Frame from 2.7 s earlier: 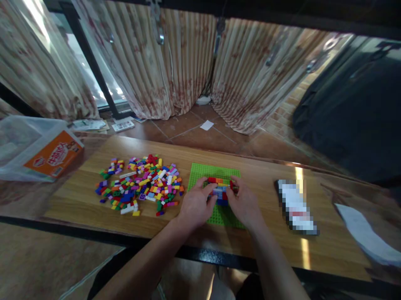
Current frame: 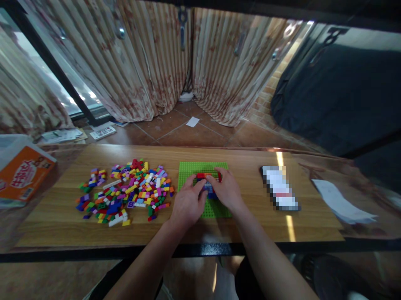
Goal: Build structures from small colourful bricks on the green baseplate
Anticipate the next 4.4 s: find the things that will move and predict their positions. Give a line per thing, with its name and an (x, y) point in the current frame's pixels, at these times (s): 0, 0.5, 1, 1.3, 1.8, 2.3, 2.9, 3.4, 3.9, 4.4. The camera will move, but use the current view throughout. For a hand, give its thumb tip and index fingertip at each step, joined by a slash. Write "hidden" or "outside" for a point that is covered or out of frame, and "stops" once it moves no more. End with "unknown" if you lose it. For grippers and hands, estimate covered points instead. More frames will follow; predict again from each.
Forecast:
left hand: (205, 191)/(205, 181) (206, 191)/(206, 180) (205, 191)/(206, 181) (206, 191)/(206, 181) (206, 191)/(206, 181) (205, 191)/(206, 181) (204, 193)/(207, 187) (190, 186)/(193, 184) (179, 182)/(182, 181) (176, 183)/(180, 185)
right hand: (209, 175)/(213, 169) (220, 178)/(218, 170) (216, 180)/(217, 173) (213, 179)/(216, 172) (213, 179)/(216, 173) (216, 177)/(216, 173) (216, 178)/(217, 174) stops

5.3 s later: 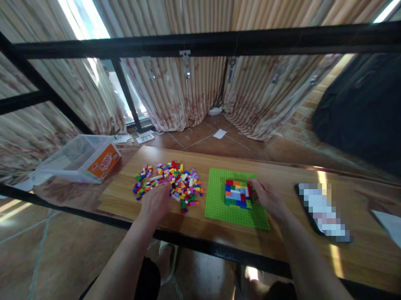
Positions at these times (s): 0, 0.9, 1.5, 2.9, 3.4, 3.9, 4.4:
small pink-purple brick: hidden (217, 194) (234, 185) stops
left hand: (170, 196)/(170, 192) (219, 197)/(222, 195) (234, 188)/(235, 184) (233, 187)/(228, 174) (232, 187)/(229, 175) (230, 184)/(229, 175) (230, 183)/(229, 175)
right hand: (251, 181)/(245, 187) (252, 181)/(247, 180) (251, 183)/(247, 181) (237, 181)/(244, 178) (235, 181)/(241, 178) (240, 180)/(240, 179) (240, 185)/(242, 179)

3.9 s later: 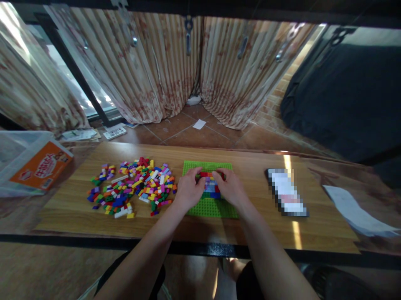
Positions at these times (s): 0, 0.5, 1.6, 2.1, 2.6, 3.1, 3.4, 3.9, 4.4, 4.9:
left hand: (203, 178)/(203, 168) (203, 177)/(203, 168) (204, 177)/(205, 172) (205, 176)/(205, 172) (200, 178)/(199, 171) (155, 176)/(156, 176) (151, 177)/(153, 175) (148, 177)/(154, 171) (188, 179)/(193, 175) (196, 177)/(197, 179)
right hand: (213, 173)/(214, 171) (214, 178)/(216, 171) (212, 179)/(216, 171) (212, 179)/(215, 172) (212, 180)/(217, 172) (211, 179)/(217, 173) (213, 176)/(216, 174) (214, 176)/(216, 174) (194, 178)/(194, 174) (196, 179)/(195, 177)

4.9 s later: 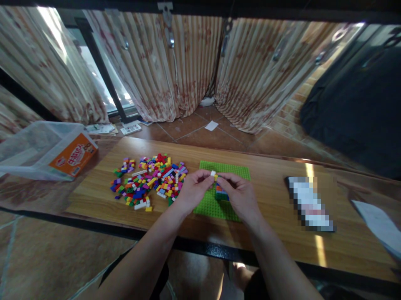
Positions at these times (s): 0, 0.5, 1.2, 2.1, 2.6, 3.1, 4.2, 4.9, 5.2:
long white brick: (213, 174) (211, 174) (213, 174) (188, 162) (192, 164) (209, 187) hidden (216, 191) (215, 188)
small yellow brick: (216, 178) (214, 178) (217, 178) (191, 175) (219, 171) (230, 174) (220, 177) stops
left hand: (217, 177)/(217, 179) (217, 178)/(216, 180) (218, 179)/(216, 183) (192, 163)/(189, 166) (195, 166)/(194, 166) (208, 186)/(213, 189) (213, 188)/(221, 180) (213, 187)/(218, 181) (213, 187)/(218, 182)
right hand: (217, 179)/(215, 177) (218, 178)/(217, 176) (217, 179)/(217, 184) (189, 177)/(188, 180) (216, 172)/(217, 174) (233, 175)/(230, 177) (223, 177)/(221, 180) stops

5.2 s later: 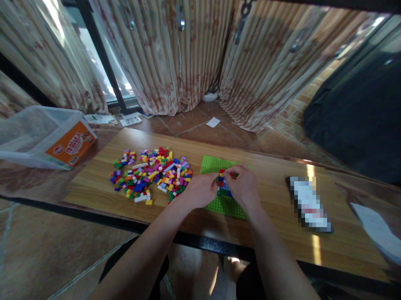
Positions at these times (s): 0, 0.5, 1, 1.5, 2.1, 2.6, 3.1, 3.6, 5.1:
long white brick: (216, 185) (215, 180) (217, 180) (188, 161) (184, 164) (191, 169) (207, 176) (211, 178) (191, 172)
small orange brick: hidden hidden hidden hidden (191, 180) (224, 166) (245, 166) (231, 176) (236, 174)
left hand: (215, 183)/(220, 178) (212, 181)/(217, 180) (217, 184)/(218, 184) (186, 163)/(191, 163) (179, 165)/(186, 165) (188, 170)/(194, 171) (202, 177)/(208, 177) (206, 178)/(211, 180) (187, 172)/(193, 173)
right hand: (227, 173)/(224, 176) (231, 170)/(228, 172) (237, 167)/(234, 170) (202, 182)/(198, 182) (191, 183)/(189, 181) (222, 170)/(222, 163) (240, 167)/(243, 164) (233, 178)/(232, 177) (239, 173)/(239, 172)

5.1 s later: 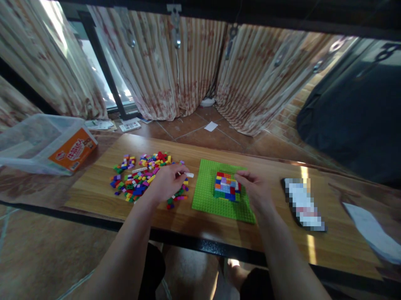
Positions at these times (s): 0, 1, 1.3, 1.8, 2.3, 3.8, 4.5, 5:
long white brick: (189, 175) (176, 171) (176, 173) (177, 174) (179, 174) (180, 174) (208, 181) (222, 184)
small blue brick: hidden hidden hidden (186, 183) (208, 178) (219, 179) hidden hidden
left hand: (186, 175)/(191, 176) (171, 171)/(178, 169) (171, 173)/(178, 173) (172, 173)/(178, 173) (173, 173)/(179, 174) (176, 174)/(182, 174) (204, 181)/(209, 182) (220, 185)/(221, 186)
right hand: (235, 175)/(236, 175) (192, 188)/(187, 184) (188, 183)/(181, 180) (187, 184)/(185, 184) (211, 179)/(206, 178) (221, 179)/(218, 184) (244, 172)/(239, 170) (239, 178)/(234, 177)

